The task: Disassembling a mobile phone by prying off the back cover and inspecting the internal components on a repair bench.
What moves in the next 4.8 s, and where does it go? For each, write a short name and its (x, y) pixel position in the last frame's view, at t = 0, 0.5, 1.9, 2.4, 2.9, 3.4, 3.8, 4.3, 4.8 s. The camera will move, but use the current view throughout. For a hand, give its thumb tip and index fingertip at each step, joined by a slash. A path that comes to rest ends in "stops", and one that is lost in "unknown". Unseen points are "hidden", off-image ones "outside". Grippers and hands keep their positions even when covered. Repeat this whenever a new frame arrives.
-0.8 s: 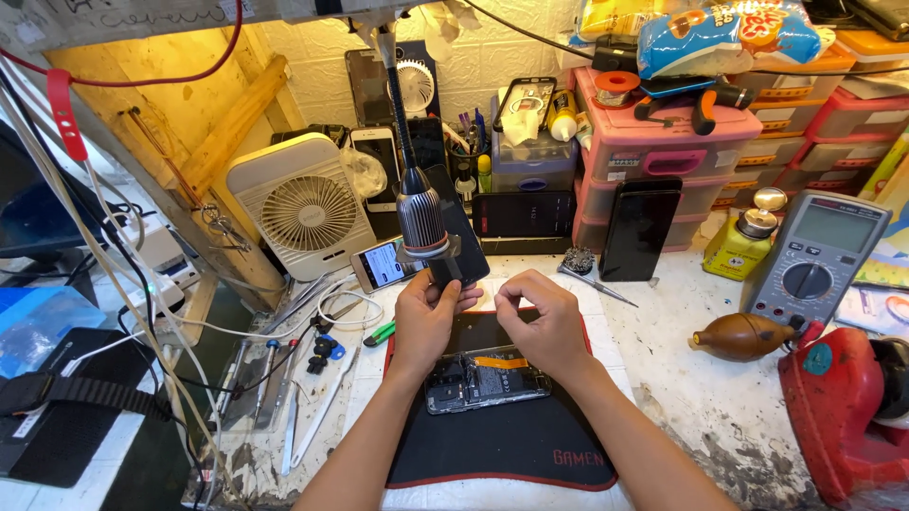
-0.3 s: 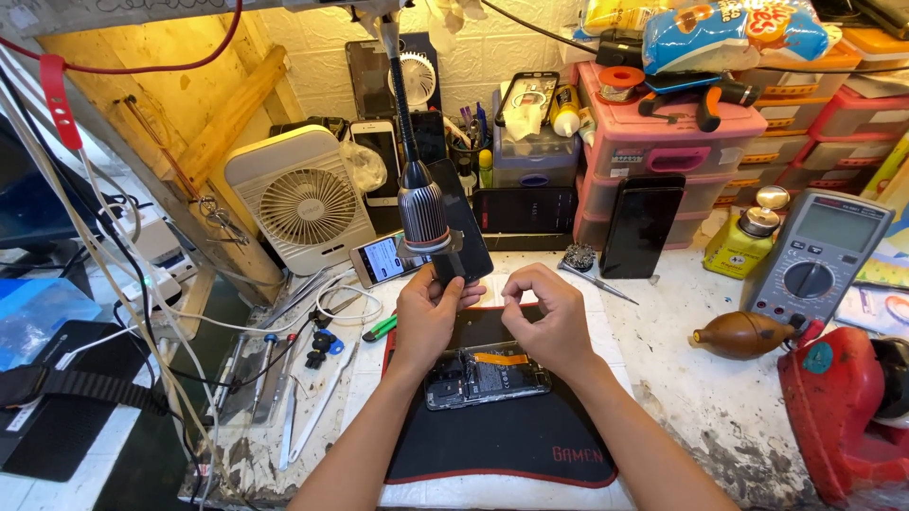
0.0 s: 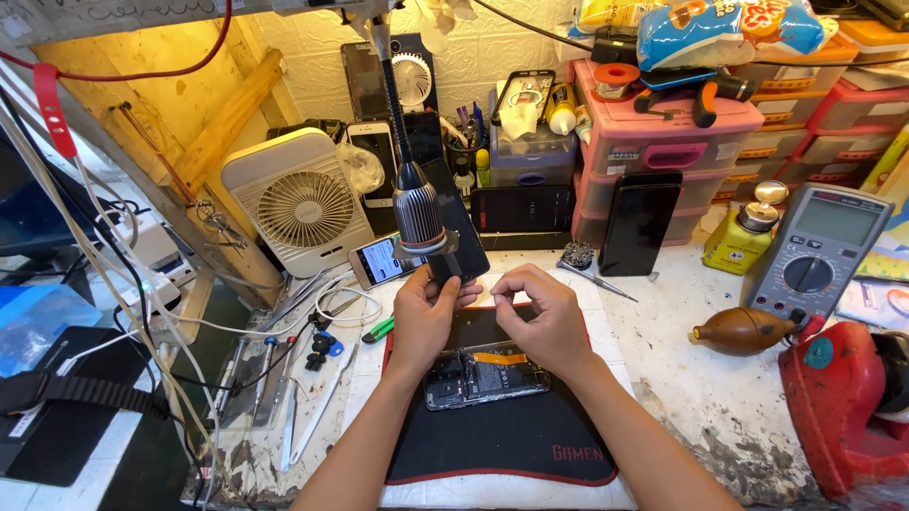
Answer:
black phone back cover: (453, 223) (455, 223) (455, 223) (455, 222) (476, 240) (476, 244) (483, 248) (465, 234) (473, 235)
left hand: (459, 278)/(459, 263) (459, 278)/(460, 263) (457, 277)/(460, 264) (456, 278)/(460, 264) (477, 292)/(484, 281) (483, 294)/(485, 293) (480, 296)/(482, 306) (462, 284)/(467, 275) (477, 291)/(479, 289)
right hand: (497, 299)/(492, 298) (492, 300)/(487, 297) (505, 295)/(511, 320) (502, 288)/(503, 294) (502, 287)/(515, 260) (492, 302)/(491, 298) (487, 305)/(488, 302) (514, 294)/(518, 309) (494, 292)/(492, 290)

